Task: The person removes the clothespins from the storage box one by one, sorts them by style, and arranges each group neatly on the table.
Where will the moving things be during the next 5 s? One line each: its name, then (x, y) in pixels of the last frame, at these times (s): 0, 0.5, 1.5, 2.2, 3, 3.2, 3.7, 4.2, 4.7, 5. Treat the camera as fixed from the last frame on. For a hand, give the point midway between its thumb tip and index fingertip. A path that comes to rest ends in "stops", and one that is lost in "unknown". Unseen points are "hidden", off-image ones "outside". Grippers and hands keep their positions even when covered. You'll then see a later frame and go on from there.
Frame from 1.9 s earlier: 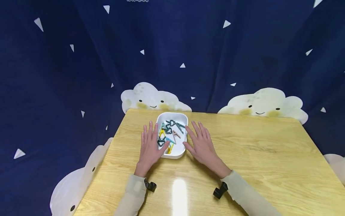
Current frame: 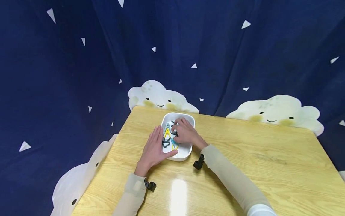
dark green round-jawed clip: (175, 133) (176, 130) (176, 130) (175, 131) (175, 131) (175, 131) (175, 130) (176, 126) (184, 123) (190, 120)
right hand: (175, 134) (177, 130) (179, 135) (180, 135) (178, 135) (178, 136) (178, 132) (178, 129) (185, 125) (192, 123)

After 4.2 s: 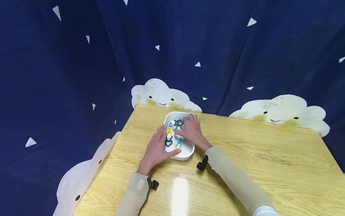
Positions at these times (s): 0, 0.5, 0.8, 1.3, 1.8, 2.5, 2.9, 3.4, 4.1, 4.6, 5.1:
dark green round-jawed clip: (179, 124) (187, 122) (193, 119) (203, 120) (209, 125) (211, 127) stops
right hand: (180, 128) (188, 124) (195, 122) (204, 123) (210, 127) (212, 130) (212, 130) (213, 130) (210, 128) (197, 127) (182, 133)

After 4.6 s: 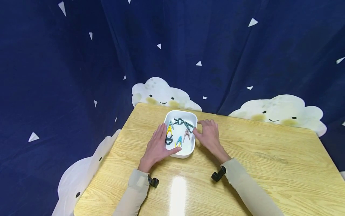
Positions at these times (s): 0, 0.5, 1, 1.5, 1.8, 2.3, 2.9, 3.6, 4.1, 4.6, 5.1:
right hand: (197, 126) (182, 132) (175, 136) (175, 138) (179, 141) (176, 147) (176, 145) (174, 141) stops

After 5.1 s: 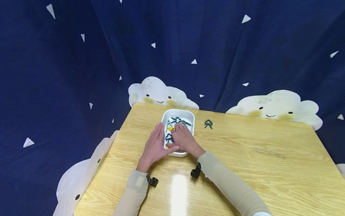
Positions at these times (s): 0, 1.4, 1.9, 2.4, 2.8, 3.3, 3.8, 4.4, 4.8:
dark green round-jawed clip: (169, 138) (167, 139) (167, 139) (170, 140) (171, 139) (172, 139) (173, 138) (174, 135) (179, 130)
right hand: (172, 139) (175, 141) (171, 140) (173, 136) (174, 141) (175, 140) (176, 141) (178, 135) (182, 131)

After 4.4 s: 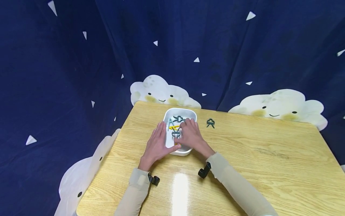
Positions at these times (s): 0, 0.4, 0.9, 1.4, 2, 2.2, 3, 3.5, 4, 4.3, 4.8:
dark green round-jawed clip: (176, 134) (181, 129) (188, 125) (199, 120) (212, 120) (215, 120) (221, 123) stops
right hand: (180, 134) (184, 130) (191, 125) (202, 121) (215, 121) (218, 121) (223, 124) (223, 125) (223, 124) (212, 119) (182, 120)

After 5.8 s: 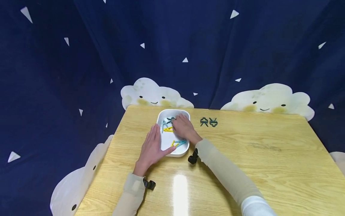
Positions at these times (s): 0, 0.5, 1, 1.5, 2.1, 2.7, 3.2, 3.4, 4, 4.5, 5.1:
dark green round-jawed clip: (171, 121) (171, 124) (171, 125) (171, 125) (172, 125) (172, 127) (172, 127) (172, 127) (171, 124) (175, 121) (183, 118)
right hand: (175, 125) (175, 129) (176, 126) (175, 126) (174, 124) (174, 126) (176, 130) (176, 130) (173, 127) (177, 125) (186, 121)

